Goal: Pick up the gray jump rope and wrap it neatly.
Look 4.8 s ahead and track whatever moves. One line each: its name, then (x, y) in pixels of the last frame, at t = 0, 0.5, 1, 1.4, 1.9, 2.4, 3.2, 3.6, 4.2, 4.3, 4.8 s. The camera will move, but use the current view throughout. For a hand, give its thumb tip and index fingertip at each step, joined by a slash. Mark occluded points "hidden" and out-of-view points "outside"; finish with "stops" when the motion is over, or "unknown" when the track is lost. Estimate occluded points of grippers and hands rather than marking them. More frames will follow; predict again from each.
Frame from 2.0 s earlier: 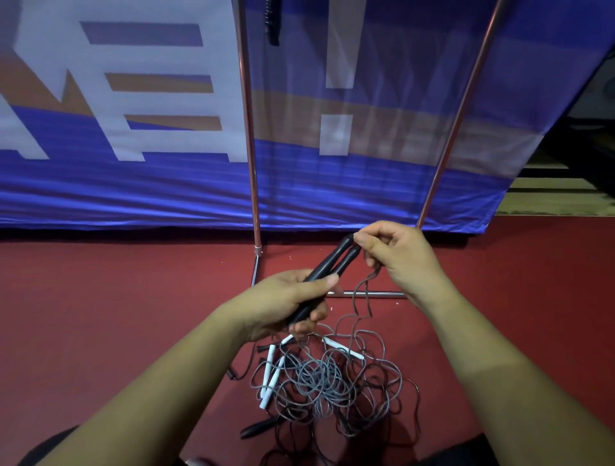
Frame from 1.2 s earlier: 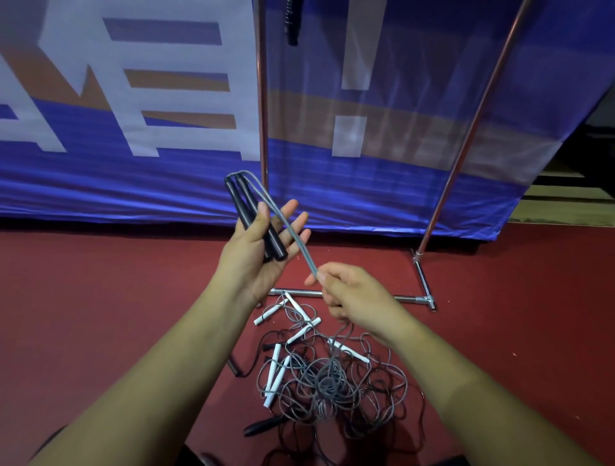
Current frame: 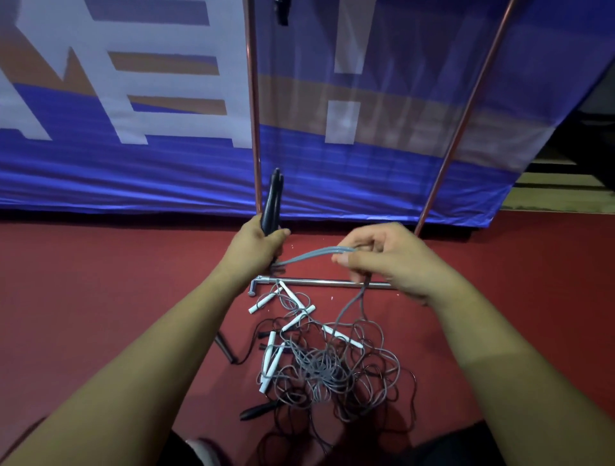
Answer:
gray jump rope with black handles: (271, 219) (286, 239) (295, 260) (323, 265) (277, 209) (256, 221) (324, 288) (301, 238) (273, 222) (270, 219) (270, 218)
left hand: (287, 231)/(279, 234) (297, 258)/(287, 252) (314, 269)/(292, 282) (334, 293)/(331, 286) (290, 228)/(288, 192) (267, 231)/(261, 228) (329, 308)/(318, 300) (303, 240)/(314, 216) (281, 234)/(270, 228) (276, 235)/(265, 227) (276, 229)/(272, 220)
right hand: (336, 261)/(334, 261) (369, 243)/(388, 244) (374, 234)/(374, 236) (365, 222)/(362, 226) (346, 241)/(347, 255) (345, 247)/(343, 260) (352, 231)/(365, 226) (342, 241)/(343, 257) (341, 240)/(341, 254) (337, 241)/(337, 257) (333, 248)/(335, 261)

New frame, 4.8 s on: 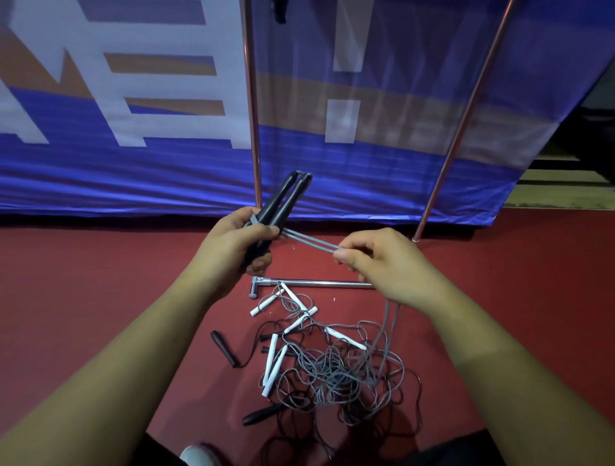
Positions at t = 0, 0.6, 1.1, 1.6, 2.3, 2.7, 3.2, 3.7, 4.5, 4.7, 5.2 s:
gray jump rope with black handles: (270, 221) (277, 241) (313, 301) (311, 255) (262, 215) (255, 214) (237, 210) (295, 279) (296, 237) (284, 225) (259, 215)
left hand: (277, 232)/(273, 222) (278, 255)/(278, 241) (309, 313)/(310, 298) (311, 266)/(325, 234) (255, 222)/(258, 211) (270, 226)/(253, 220) (247, 229)/(230, 218) (315, 301)/(293, 282) (302, 240)/(313, 207) (286, 225)/(286, 223) (270, 223)/(265, 219)
right hand: (336, 251)/(338, 264) (328, 265)/(328, 278) (335, 275)/(346, 266) (344, 253)/(342, 268) (335, 258)/(338, 275) (354, 260)/(354, 269) (359, 254)/(361, 269) (347, 236)/(352, 241) (346, 245)/(348, 263) (333, 255)/(339, 259) (338, 261)/(341, 265)

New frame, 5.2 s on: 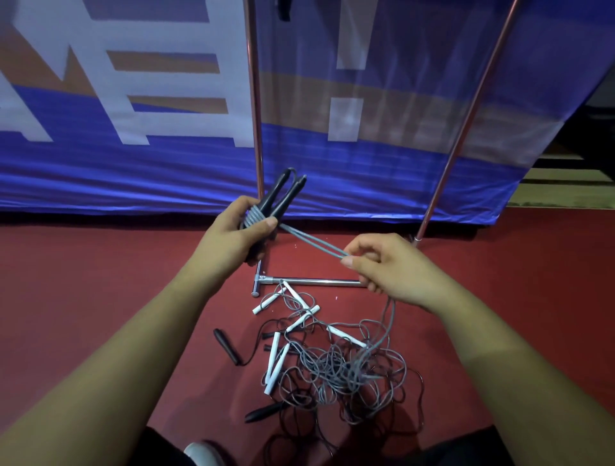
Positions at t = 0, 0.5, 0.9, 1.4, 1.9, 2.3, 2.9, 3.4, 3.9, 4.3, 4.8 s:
gray jump rope with black handles: (263, 213) (308, 272) (323, 295) (299, 232) (267, 223) (296, 284) (312, 268) (291, 238) (270, 232) (291, 264) (325, 283)
left hand: (274, 221)/(269, 217) (325, 288)/(306, 262) (325, 311)/(322, 292) (311, 235)/(313, 227) (287, 230)/(273, 220) (309, 303)/(300, 280) (330, 280)/(332, 278) (293, 221)/(306, 217) (275, 218)/(279, 206) (303, 276)/(294, 253) (346, 299)/(339, 291)
right hand: (342, 259)/(345, 263) (328, 257)/(335, 265) (358, 249)/(363, 244) (344, 253)/(340, 257) (338, 249)/(338, 270) (332, 266)/(334, 271) (343, 261)/(340, 269) (343, 255)/(343, 262) (347, 252)/(350, 259) (331, 265)/(331, 273) (357, 245)/(365, 242)

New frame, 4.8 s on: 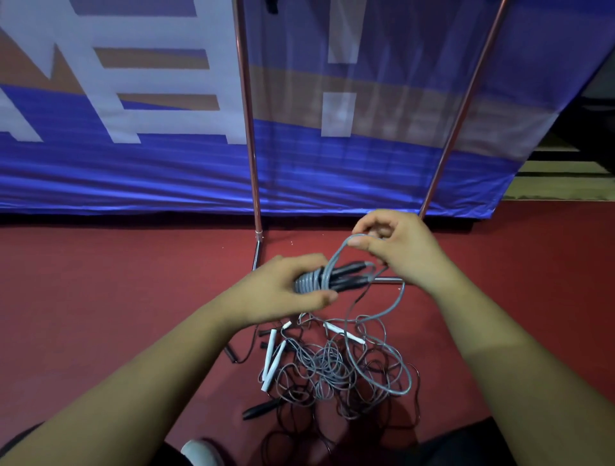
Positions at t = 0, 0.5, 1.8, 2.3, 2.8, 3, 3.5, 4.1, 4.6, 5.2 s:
gray jump rope with black handles: (315, 281) (288, 243) (307, 275) (280, 246) (271, 240) (300, 274) (307, 264) (274, 250) (272, 237) (304, 279)
left hand: (336, 296)/(329, 288) (299, 227)/(303, 225) (331, 286)/(323, 285) (293, 223)/(298, 216) (294, 246)/(278, 234) (316, 277)/(302, 258) (336, 273)/(330, 271) (288, 220)/(296, 209) (297, 239)/(284, 225) (331, 291)/(326, 283)
right hand: (347, 241)/(355, 239) (334, 252)/(331, 258) (338, 237)/(344, 239) (332, 249)/(334, 254) (317, 265)/(322, 271) (313, 267)/(319, 278) (343, 242)/(346, 240) (317, 254)/(310, 256) (319, 268)/(312, 270) (328, 249)/(327, 252)

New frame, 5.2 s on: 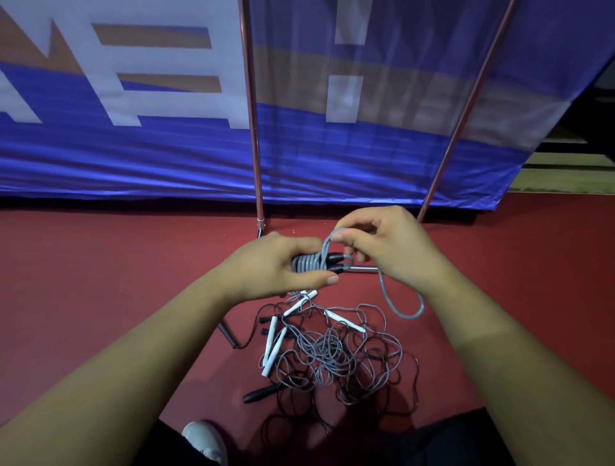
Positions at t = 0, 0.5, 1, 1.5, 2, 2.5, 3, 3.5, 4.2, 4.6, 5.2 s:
gray jump rope with black handles: (307, 263) (285, 245) (276, 227) (317, 275) (303, 268) (289, 255) (296, 258) (297, 259) (301, 261) (300, 265) (301, 276)
left hand: (336, 276)/(330, 268) (298, 205)/(315, 189) (302, 213)/(297, 208) (346, 296)/(339, 264) (324, 228)/(331, 237) (298, 203)/(315, 218) (308, 206)/(324, 224) (308, 204)/(328, 227) (320, 215)/(328, 223) (327, 221)/(332, 223) (330, 232)/(337, 234)
right hand: (333, 234)/(332, 237) (336, 239)/(328, 244) (332, 233)/(329, 244) (329, 257)/(327, 256) (335, 223)/(337, 230) (337, 226)/(335, 218) (339, 217)/(339, 228) (335, 221)/(328, 204) (327, 226)/(327, 224) (330, 226)/(328, 206) (330, 237)/(334, 228)

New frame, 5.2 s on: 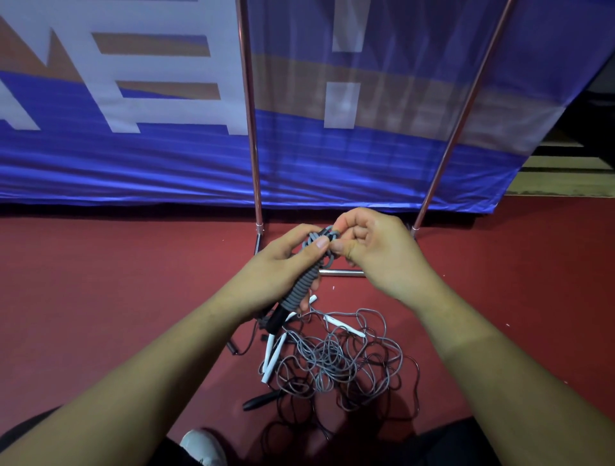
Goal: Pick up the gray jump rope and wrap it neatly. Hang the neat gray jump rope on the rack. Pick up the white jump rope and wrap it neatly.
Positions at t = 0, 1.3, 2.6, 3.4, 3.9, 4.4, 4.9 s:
gray jump rope with black handles: (301, 283) (314, 232) outside outside outside hidden hidden
left hand: (329, 240)/(337, 241) (339, 228)/(326, 227) outside outside outside (313, 220)/(304, 218) (308, 321)/(304, 314)
right hand: (330, 244)/(333, 235) (350, 208)/(347, 209) outside outside outside (350, 230)/(362, 226) (331, 325)/(335, 318)

